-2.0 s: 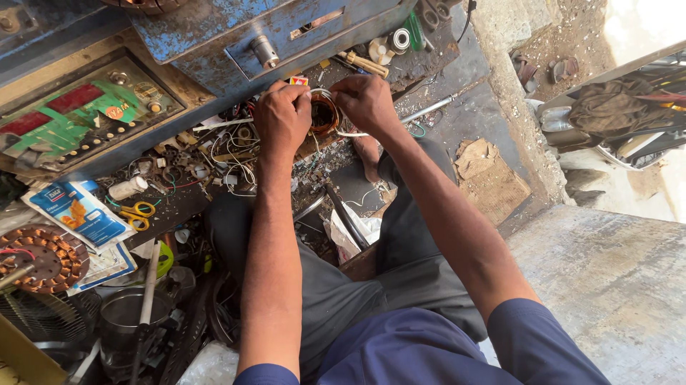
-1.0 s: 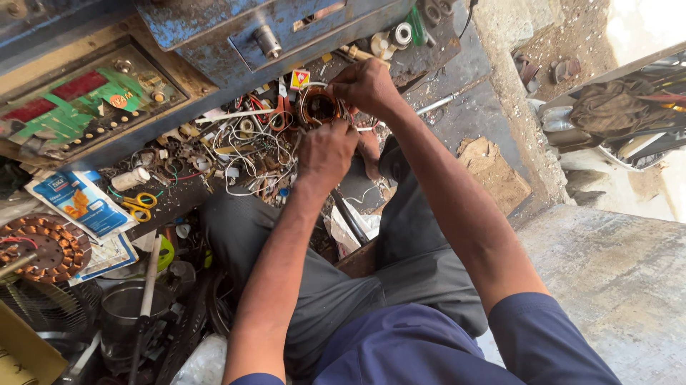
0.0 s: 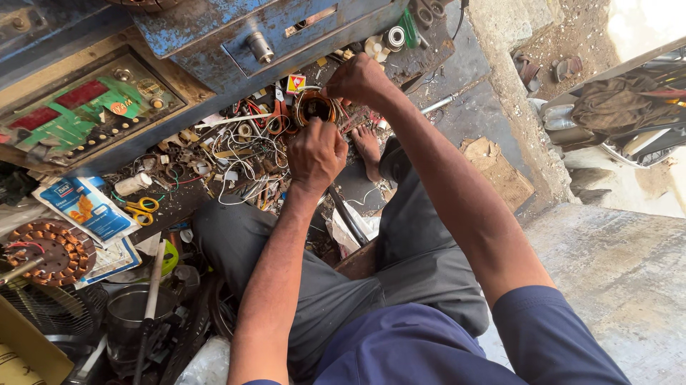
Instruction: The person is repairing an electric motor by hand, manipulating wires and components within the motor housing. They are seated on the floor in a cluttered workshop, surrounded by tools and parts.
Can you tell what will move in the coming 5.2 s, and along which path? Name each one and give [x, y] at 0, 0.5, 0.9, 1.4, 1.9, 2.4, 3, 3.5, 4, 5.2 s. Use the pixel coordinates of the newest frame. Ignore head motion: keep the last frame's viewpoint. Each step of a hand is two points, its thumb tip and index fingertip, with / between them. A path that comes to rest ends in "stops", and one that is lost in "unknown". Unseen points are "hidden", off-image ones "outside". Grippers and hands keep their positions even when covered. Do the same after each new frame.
left hand: [335, 132]/[330, 136] [337, 124]/[330, 131] [336, 126]/[326, 132] [317, 139]/[319, 141] [324, 128]/[320, 128] [326, 122]/[318, 127] [338, 117]/[325, 125] [338, 114]/[328, 123] [328, 105]/[321, 110] [325, 78]/[329, 79]
right hand: [326, 91]/[329, 87] [321, 90]/[330, 84] [323, 87]/[336, 74] [325, 89]/[337, 78] [323, 89]/[333, 90] [324, 90]/[334, 91] [325, 82]/[335, 83] [349, 106]/[350, 103] [336, 105]/[343, 98] [337, 102]/[341, 103]

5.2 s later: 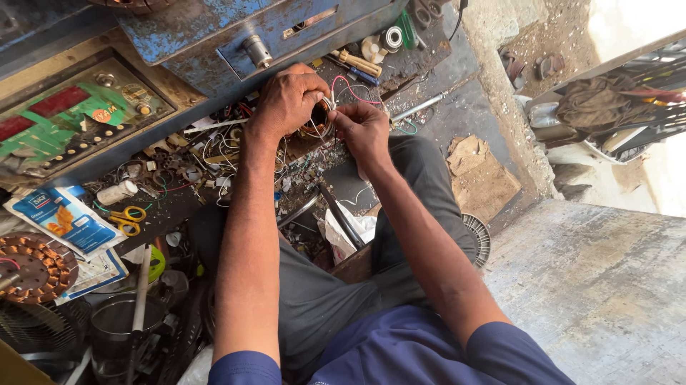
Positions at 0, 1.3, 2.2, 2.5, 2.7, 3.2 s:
small copper-wound stator with lead wires: [317, 115] [308, 113] [304, 111] [303, 113] [310, 108] [309, 109]
left hand: [320, 91]/[324, 92] [296, 116]/[282, 106] [298, 96]/[285, 93] [270, 105]/[269, 88] [273, 105]/[275, 92] [270, 111]/[274, 97]
right hand: [332, 115]/[335, 116] [324, 111]/[328, 113] [324, 106]/[328, 107] [326, 105]/[326, 101] [331, 102]/[336, 106] [330, 105]/[336, 110]

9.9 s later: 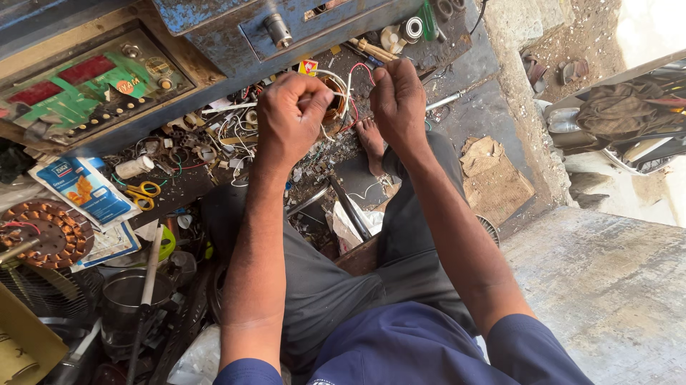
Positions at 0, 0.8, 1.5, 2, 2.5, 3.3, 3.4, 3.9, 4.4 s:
white binding string: [343, 95] [341, 106] [337, 95] [335, 117] [345, 99] [337, 104] [339, 101] [334, 86] [327, 80]
left hand: [331, 91]/[324, 96] [339, 89]/[338, 90] [304, 85]/[325, 73] [330, 86]/[331, 105] [341, 99]/[337, 98] [331, 115]/[325, 71] [331, 102]/[333, 86] [316, 103]/[315, 92] [289, 109]/[289, 96]
right hand: [377, 70]/[379, 80] [359, 73]/[348, 75] [358, 99]/[357, 95] [351, 120]/[358, 79] [348, 103]/[350, 98] [346, 90]/[346, 86] [349, 86]/[350, 82] [365, 66]/[367, 61] [375, 53]/[376, 49]

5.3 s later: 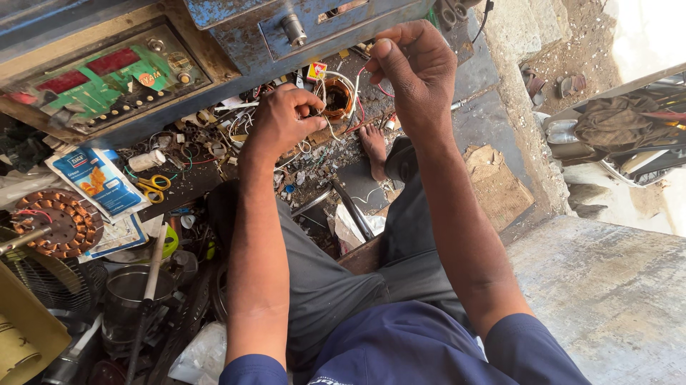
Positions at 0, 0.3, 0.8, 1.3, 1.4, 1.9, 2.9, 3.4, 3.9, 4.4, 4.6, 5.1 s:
white binding string: [325, 96] [321, 91] [325, 91] [357, 90] [372, 89] [460, 103] [403, 56] [455, 80] [337, 87] [371, 55] [372, 50] [358, 77]
left hand: [322, 125]/[316, 107] [315, 118]/[312, 100] [313, 113]/[325, 109] [278, 102]/[284, 102] [255, 98]/[260, 98] [233, 106]/[236, 105] [305, 122]/[311, 126] [246, 101]/[253, 102] [309, 94]/[315, 96] [275, 90]/[280, 88] [253, 92]/[259, 83] [353, 89]/[353, 81]
right hand: [383, 47]/[382, 41] [387, 46]/[386, 40] [398, 38]/[398, 34] [475, 41]/[476, 43] [537, 55]/[537, 63] [684, 67]/[680, 72] outside [664, 35]/[672, 21] [364, 83]/[362, 89] [469, 25]/[462, 34] [502, 17]/[495, 18] [371, 73]/[368, 79]

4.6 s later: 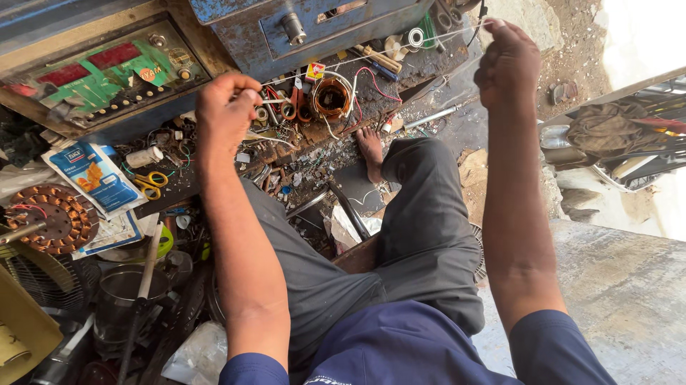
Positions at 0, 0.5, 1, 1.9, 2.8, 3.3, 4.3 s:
white binding string: [370, 55] [356, 81] [351, 85] [371, 95] [376, 67] [361, 76] [348, 66]
left hand: [252, 94]/[258, 86] [351, 92]/[351, 85] [293, 89]/[294, 83] [334, 87]/[330, 90] [357, 89]/[360, 90] [338, 74]/[345, 68] [335, 63]/[332, 60]
right hand: [497, 23]/[490, 24] [368, 77]/[365, 83] [403, 65]/[404, 72] [402, 62]/[401, 72] [400, 52]/[395, 60] [371, 68]/[368, 47] [367, 67]/[357, 73]

